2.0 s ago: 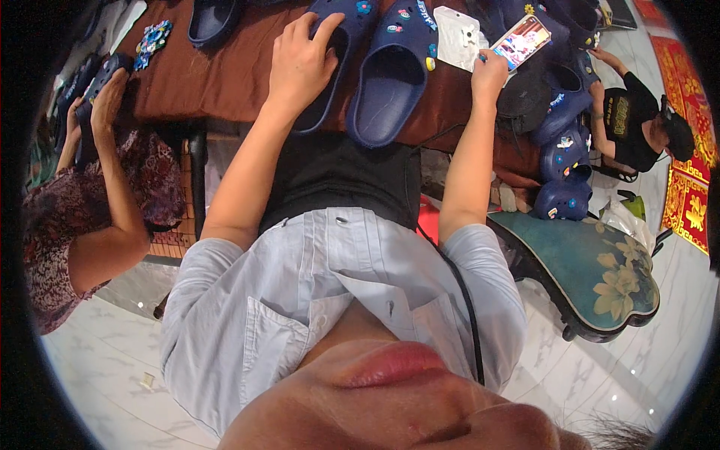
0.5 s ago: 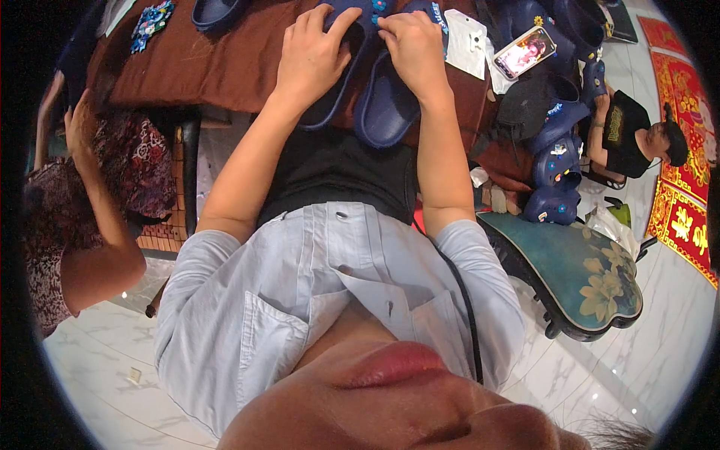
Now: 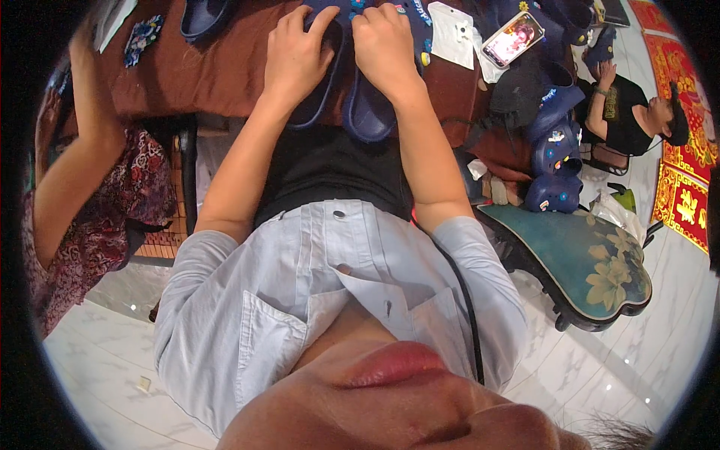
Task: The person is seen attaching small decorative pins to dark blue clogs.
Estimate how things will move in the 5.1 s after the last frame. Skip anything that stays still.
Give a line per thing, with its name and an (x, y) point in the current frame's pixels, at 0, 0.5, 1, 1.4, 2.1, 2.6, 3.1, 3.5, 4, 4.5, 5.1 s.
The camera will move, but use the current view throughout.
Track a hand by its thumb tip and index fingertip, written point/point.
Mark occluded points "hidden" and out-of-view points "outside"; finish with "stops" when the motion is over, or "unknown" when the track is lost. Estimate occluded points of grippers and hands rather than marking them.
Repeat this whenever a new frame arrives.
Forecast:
white rabbit charm: (465, 32) (465, 32) (465, 32) (464, 31) (465, 29) (362, 19) (261, 14) (313, 7) stops
left hand: (328, 43)/(341, 7) (325, 44)/(341, 8) (326, 43)/(342, 8) (326, 43)/(340, 9) (324, 41)/(339, 7) (326, 41)/(329, 20) (266, 19)/(259, 8) (300, 18)/(300, 5) (294, 25)/(306, 10) (291, 24)/(308, 13) (284, 30)/(306, 10)
right hand: (358, 34)/(359, 28) (359, 26)/(364, 23) (361, 35)/(358, 27) (462, 35)/(463, 29) (462, 32)/(470, 31) (379, 43)/(382, 35) (335, 53)/(332, 40) (340, 55)/(334, 42) (334, 57)/(328, 46) stops

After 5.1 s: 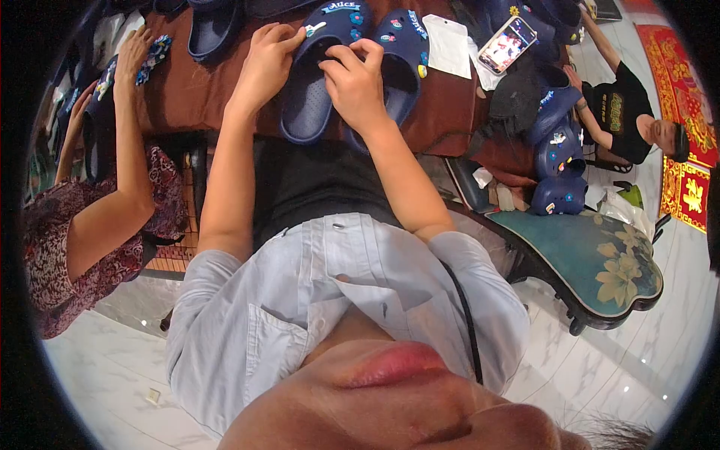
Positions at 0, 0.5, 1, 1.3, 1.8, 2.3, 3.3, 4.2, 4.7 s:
left hand: (286, 51)/(306, 31) (283, 45)/(305, 29) (285, 51)/(303, 31) (271, 51)/(288, 16) (213, 10)/outside unknown
right hand: (332, 76)/(326, 67) (328, 77)/(322, 70) (326, 73)/(321, 68) (371, 70)/(374, 59) (608, 397)/(651, 356) (585, 429)/(601, 422) outside (503, 129)/(514, 130) (447, 96)/(448, 96)

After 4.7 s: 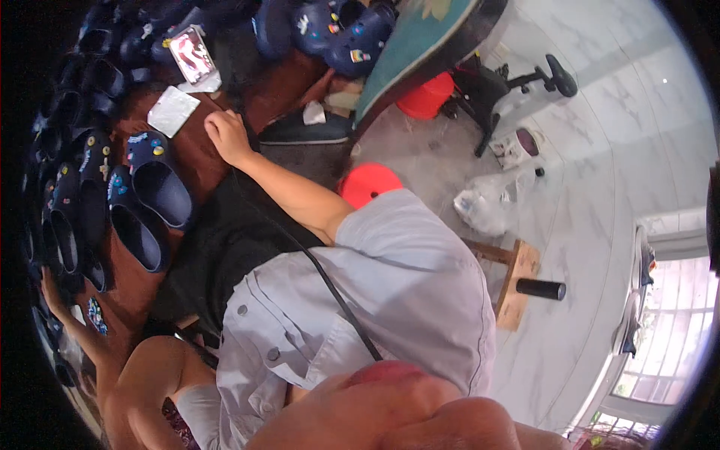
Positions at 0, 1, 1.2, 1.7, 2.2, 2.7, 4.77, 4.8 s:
dark blue clog: (135, 222) (132, 209) (139, 207) (141, 202) (90, 215) hidden hidden hidden
dark blue clog: (159, 178) (164, 174) (171, 171) (172, 174) (115, 184) hidden hidden hidden
white rabbit charm: (114, 213) (114, 213) (114, 213) (117, 208) (75, 232) hidden hidden hidden
left hand: (102, 220)/(79, 202) (170, 194)/(144, 173) (167, 184)/(142, 167) (164, 186)/(148, 168) (113, 216)/(94, 190) unknown
right hand: (207, 127)/(209, 126) (235, 116)/(234, 121) (239, 121)/(239, 126) (182, 130)/(176, 123) (151, 82)/(149, 79) (132, 163)/(127, 161) (144, 104)/(144, 103) (146, 93)/(145, 93)

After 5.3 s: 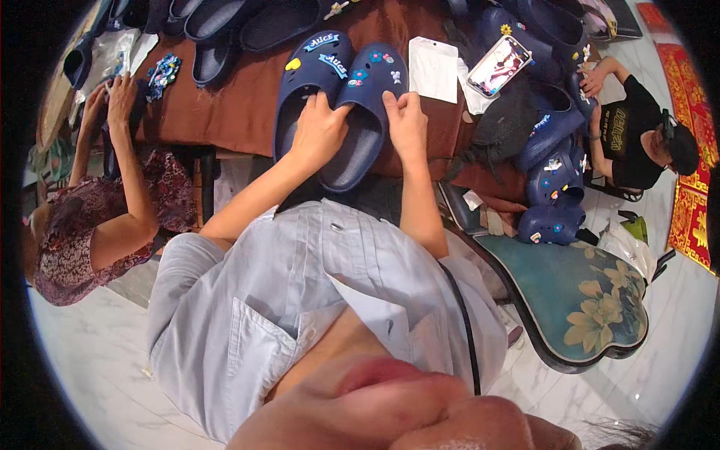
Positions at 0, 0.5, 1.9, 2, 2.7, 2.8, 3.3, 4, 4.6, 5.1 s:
blue flower charm: (376, 57) (379, 57) (379, 57) (379, 57) (379, 57) (379, 57) (382, 63) (390, 62) (428, 71) (440, 75)
left hand: (339, 121)/(348, 104) (341, 120)/(356, 104) (342, 119)/(354, 106) (344, 119)/(355, 106) (347, 122)/(362, 107) stops
right hand: (386, 95)/(400, 106) (399, 110)/(403, 109) (390, 106)/(396, 116) (392, 106)/(397, 116) (413, 76)/(417, 68) (396, 60)/(401, 44) (386, 68)/(390, 64) (388, 69)/(391, 59) (420, 77)/(427, 67) (401, 88)/(405, 86)

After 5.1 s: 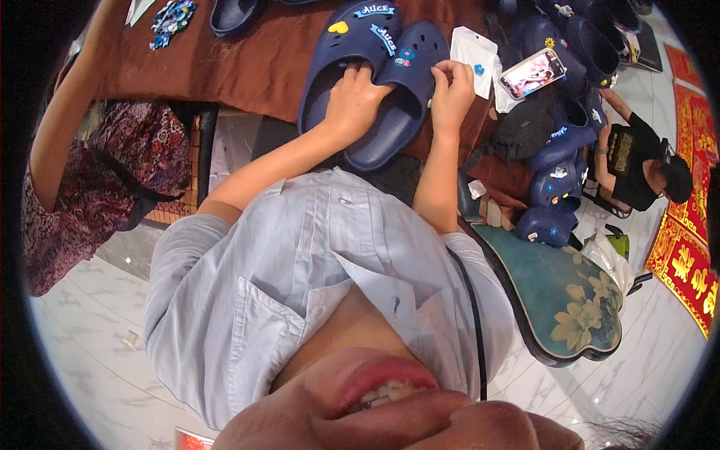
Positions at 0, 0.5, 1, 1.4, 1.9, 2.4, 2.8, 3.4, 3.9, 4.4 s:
small white charm: (435, 69) (450, 52) (461, 66) (461, 66) hidden hidden hidden hidden hidden hidden
teal and pink flower charm: (405, 57) (405, 57) (399, 60) (397, 58) (447, 53) (469, 50) (467, 70) stops
blue Alice name charm: (375, 10) (375, 10) (375, 10) (375, 10) (375, 10) (375, 10) (366, 10) (371, 13) (465, 45) (462, 62)
right hand: (436, 72)/(440, 71) (446, 57)/(450, 47) (402, 63)/(406, 61) (400, 64)/(399, 53) (445, 55)/(448, 51) (460, 53)/(470, 47) (370, 23)/(370, 6) (381, 15)/(375, 5) (470, 50)/(472, 41) (383, 36)/(393, 25)

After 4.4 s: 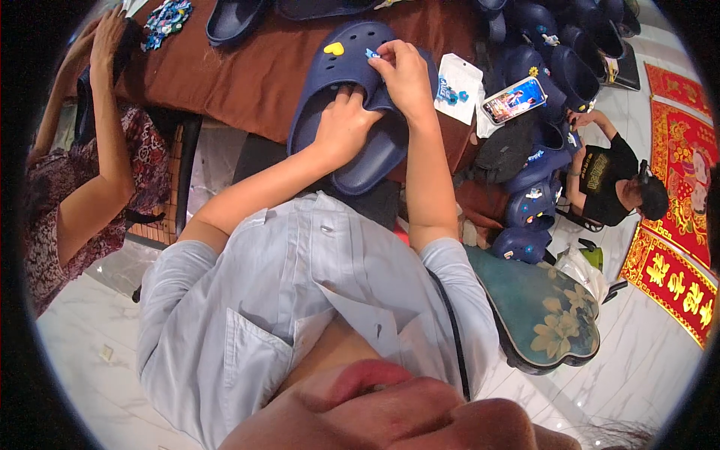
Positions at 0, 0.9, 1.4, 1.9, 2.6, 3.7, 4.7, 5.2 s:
dark blue clog: (382, 135) (382, 138) (388, 124) (385, 131) (383, 134) (386, 120) stops
blue Alice name charm: (374, 54) (390, 57) hidden hidden hidden (445, 93) stops
yellow heart charm: (333, 48) (333, 48) (333, 48) (331, 53) (383, 45) (455, 76) stops
right hand: (374, 60)/(384, 49) (391, 62)/(403, 58) (404, 48)/(403, 30) (333, 70)/(328, 51) (375, 48)/(385, 46) (413, 137)/(413, 125) (419, 130)/(424, 129) (420, 113)/(418, 124)

